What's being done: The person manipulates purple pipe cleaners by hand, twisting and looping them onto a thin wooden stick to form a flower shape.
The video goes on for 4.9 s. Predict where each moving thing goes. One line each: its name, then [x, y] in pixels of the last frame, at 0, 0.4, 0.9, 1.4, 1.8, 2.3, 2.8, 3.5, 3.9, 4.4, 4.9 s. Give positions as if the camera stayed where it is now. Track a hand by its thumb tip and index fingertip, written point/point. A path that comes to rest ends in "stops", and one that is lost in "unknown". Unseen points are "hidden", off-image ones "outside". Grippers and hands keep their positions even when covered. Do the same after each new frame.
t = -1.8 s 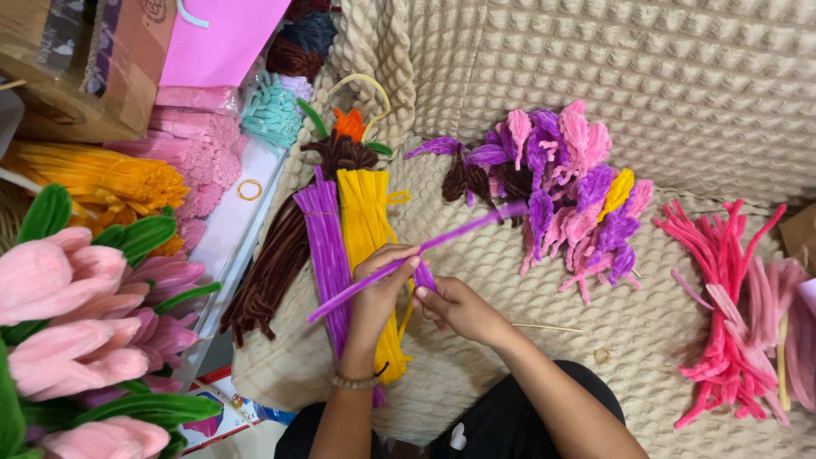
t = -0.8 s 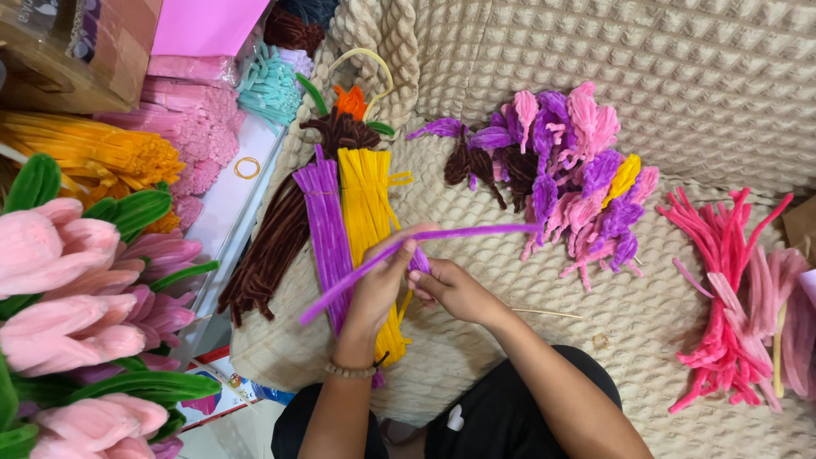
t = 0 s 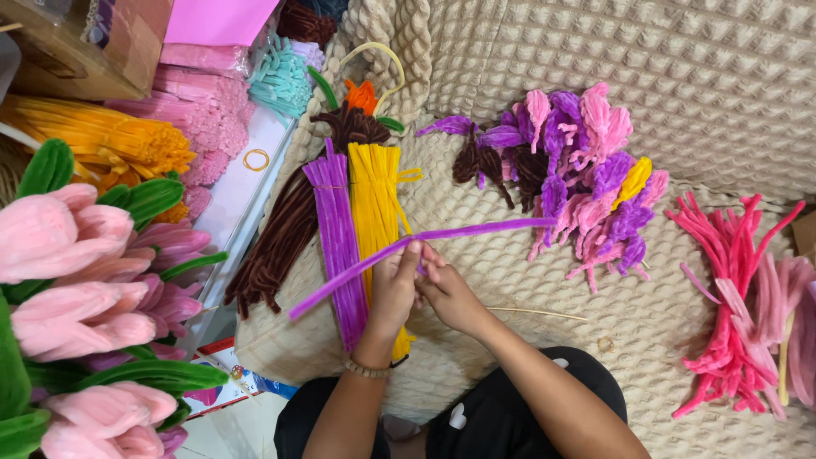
purple pipe cleaner petal piece: [413, 238] [400, 241] [437, 260] [384, 230] [375, 234] [370, 233] [376, 239] [370, 235] [412, 247] [429, 248] [424, 243]
thin wooden stick: [538, 311] [538, 311] [538, 311] [538, 311] [526, 313] [572, 225] [556, 206] [499, 313] [509, 262] [519, 211] [508, 225]
left hand: [416, 238]/[435, 257] [405, 227]/[408, 261] [441, 251]/[432, 283] [388, 226]/[404, 236] [368, 221]/[390, 234] [353, 225]/[377, 228] [358, 230]/[386, 236] [363, 223]/[389, 239] [417, 246]/[432, 241] [436, 244]/[448, 240] [430, 239]/[440, 236]
right hand: [410, 271]/[410, 296] [440, 252]/[447, 212] [446, 266]/[448, 282] [484, 270]/[480, 274] [539, 312]/[534, 310] [495, 241]/[480, 216] [494, 239]/[480, 211] [475, 316]/[447, 323] [510, 253]/[497, 234] [518, 242]/[508, 223] [502, 250]/[484, 228]

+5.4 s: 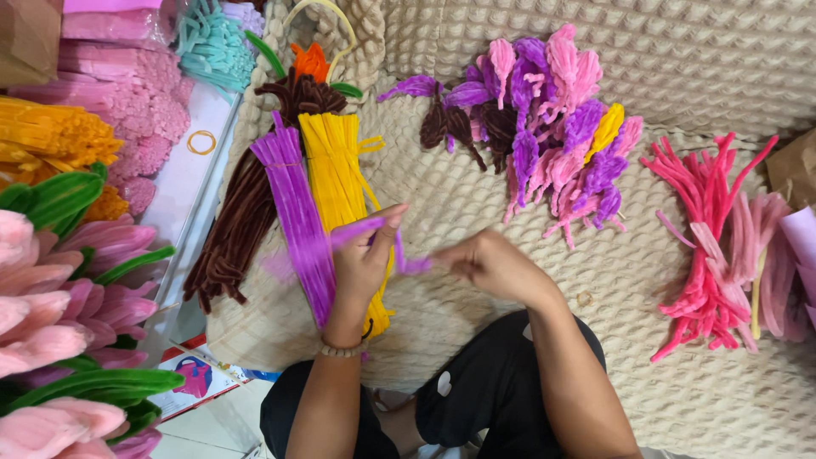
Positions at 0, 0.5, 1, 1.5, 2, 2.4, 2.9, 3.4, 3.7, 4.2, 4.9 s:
purple pipe cleaner petal piece: [385, 224] [401, 227] [398, 233] [396, 219] [389, 214] [398, 220] [399, 238] [405, 230] [409, 229] [348, 226] [427, 226]
thin wooden stick: [426, 264] [447, 202] [447, 242] [440, 226] [428, 237] [427, 234] [442, 302] [431, 247] [493, 278] [429, 245] [479, 219]
left hand: [396, 218]/[409, 210] [402, 227]/[409, 204] [399, 226]/[390, 259] [391, 214]/[414, 202] [382, 207]/[410, 204] [411, 213]/[420, 207] [412, 235]/[428, 236] [402, 220]/[427, 223] [407, 215]/[430, 208] [316, 209]/[334, 191] [410, 235]/[432, 226]
right hand: [450, 267]/[424, 262] [465, 223]/[448, 204] [468, 252]/[445, 241] [452, 240]/[437, 222] [429, 247]/[423, 233] [421, 239]/[425, 234] [424, 264]/[406, 282] [424, 247]/[413, 260] [433, 237]/[422, 223] [414, 248]/[408, 255] [451, 228]/[449, 218]

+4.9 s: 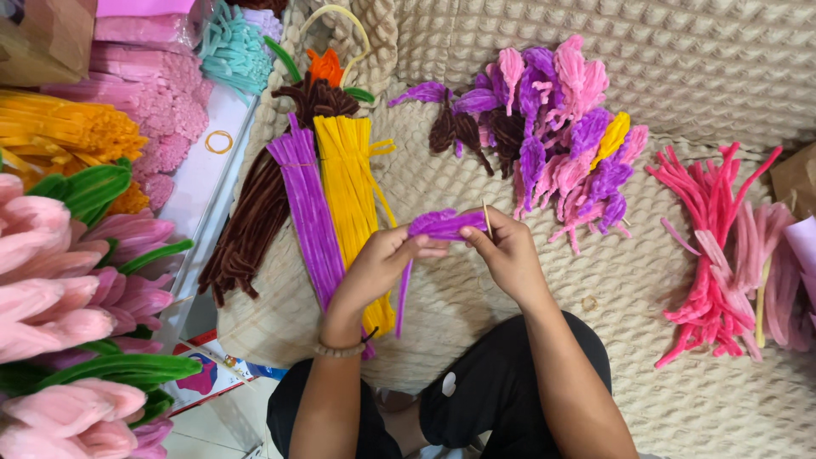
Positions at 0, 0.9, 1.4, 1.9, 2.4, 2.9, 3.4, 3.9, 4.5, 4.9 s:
purple pipe cleaner petal piece: [436, 226] [346, 204] [409, 204] [424, 209] [430, 214] [434, 219] [443, 223] [434, 222] [411, 213] [428, 221]
thin wooden stick: [487, 219] [465, 212] [438, 270] [411, 329] [430, 320] [436, 306] [442, 293] [448, 279] [497, 256] [500, 259]
left hand: [419, 234]/[441, 225] [341, 221]/[365, 193] [399, 205]/[427, 195] [423, 215]/[444, 201] [430, 221]/[446, 204] [435, 223]/[458, 207] [440, 234]/[463, 223] [432, 223]/[450, 197] [420, 219]/[419, 216] [425, 226]/[420, 214]
right hand: [459, 228]/[457, 219] [465, 219]/[439, 218] [453, 295]/[468, 313] [434, 328]/[436, 339] [444, 319]/[455, 341] [482, 262]/[480, 280] [466, 265]/[461, 276] [448, 280]/[447, 306] [459, 250]/[464, 259] [462, 249]/[466, 260]

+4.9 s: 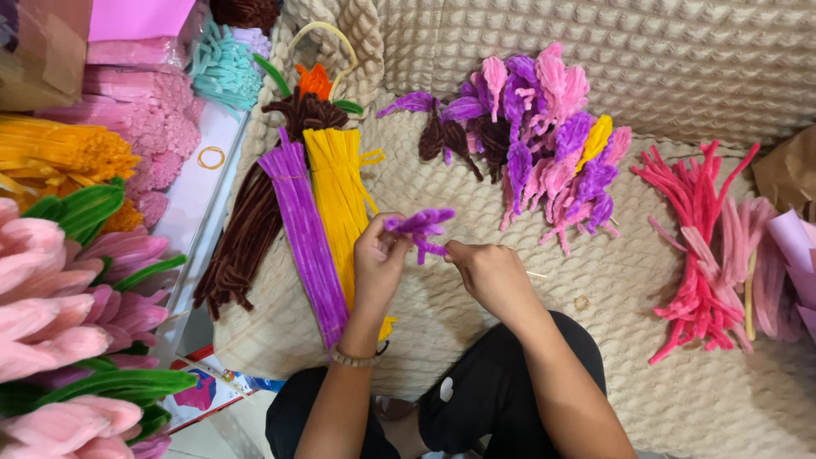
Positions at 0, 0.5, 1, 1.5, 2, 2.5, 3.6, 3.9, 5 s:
purple pipe cleaner petal piece: [418, 229] [416, 272] [381, 234] [393, 249] [372, 245] [361, 241] [387, 242] [403, 245] [399, 239]
thin wooden stick: [491, 264] [493, 270] [479, 275] [487, 279] [443, 254] [432, 250] [442, 261] [430, 290] [443, 263]
left hand: [416, 235]/[410, 223] [421, 273]/[435, 253] [398, 221]/[396, 216] [420, 255]/[413, 248] [408, 235]/[399, 217] [400, 223]/[406, 212] [415, 256]/[410, 221] [417, 262]/[404, 258] [426, 242]/[407, 251]
right hand: [453, 256]/[458, 267] [450, 272]/[453, 278] [441, 272]/[440, 277] [440, 276]/[445, 284] [445, 260]/[439, 272] [435, 258]/[430, 263] [439, 257]/[427, 269] [429, 285]/[444, 306] [445, 259]/[442, 276]

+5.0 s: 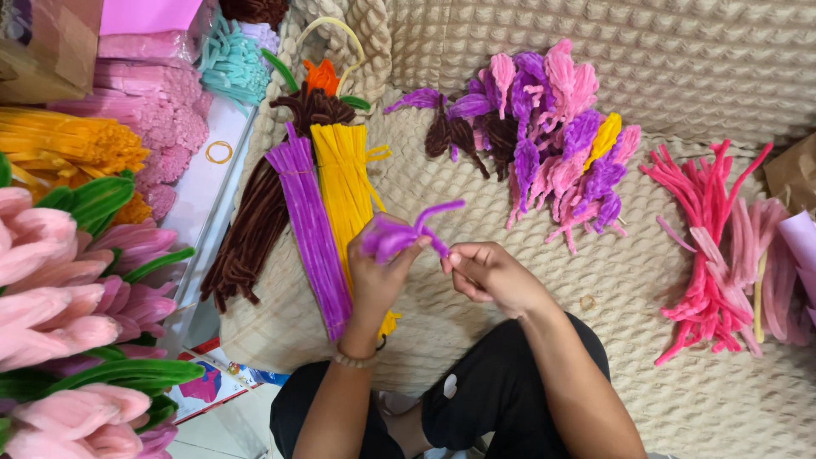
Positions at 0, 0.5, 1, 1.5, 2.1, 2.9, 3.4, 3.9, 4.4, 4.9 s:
purple pipe cleaner petal piece: [405, 236] [408, 231] [408, 244] [415, 251] [413, 225] [418, 226] [443, 250] [444, 259] [450, 238] [451, 236]
thin wooden stick: [450, 260] [468, 249] [530, 221] [518, 218] [558, 238] stops
left hand: [432, 240]/[413, 247] [427, 239]/[412, 240] [418, 248]/[404, 257] [428, 266]/[411, 273] [422, 232]/[413, 245] [434, 235]/[421, 246] [462, 271]/[446, 276] [449, 284]/[437, 290] [441, 234]/[446, 239] [440, 233]/[449, 238]
right hand: [451, 257]/[447, 273] [463, 251]/[453, 249] [456, 245]/[463, 255] [454, 247]/[461, 247] [458, 201]/[454, 232] [449, 225]/[451, 218] [446, 215]/[442, 208] [438, 216]/[387, 226] [488, 193]/[431, 186] [486, 195]/[437, 180]

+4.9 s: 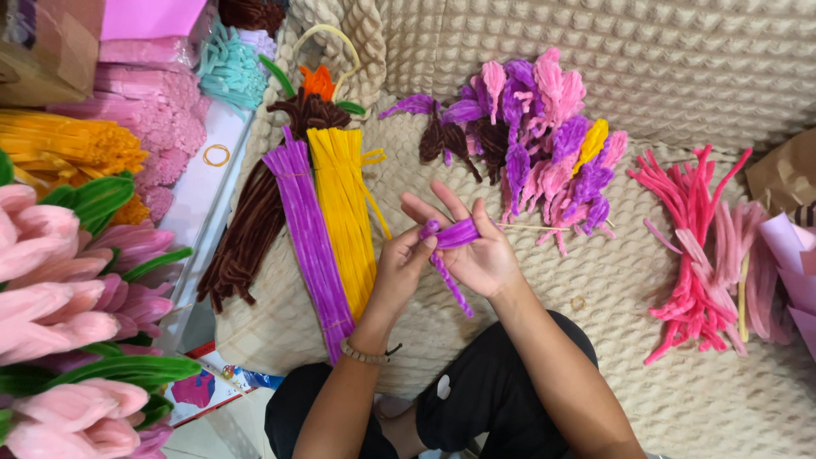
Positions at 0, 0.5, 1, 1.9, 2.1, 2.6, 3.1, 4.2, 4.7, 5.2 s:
purple pipe cleaner petal piece: [446, 237] [448, 244] [426, 258] [445, 247] [445, 245] [399, 224] [437, 219] [423, 225] [417, 228] [421, 234]
left hand: [436, 234]/[444, 239] [438, 239]/[444, 248] [421, 260]/[403, 276] [429, 242]/[425, 266] [428, 239]/[424, 262] [377, 221]/[379, 244] [425, 228]/[425, 214] [407, 220]/[404, 205] [404, 228]/[400, 205] [412, 231]/[412, 214]
right hand: [480, 198]/[433, 183] [470, 211]/[426, 197] [447, 228]/[438, 196] [523, 180]/[496, 166] [530, 174]/[471, 171] [632, 184]/[615, 151] [438, 217]/[442, 206] [425, 228]/[423, 228] [425, 243]/[428, 240] [432, 241]/[430, 236]

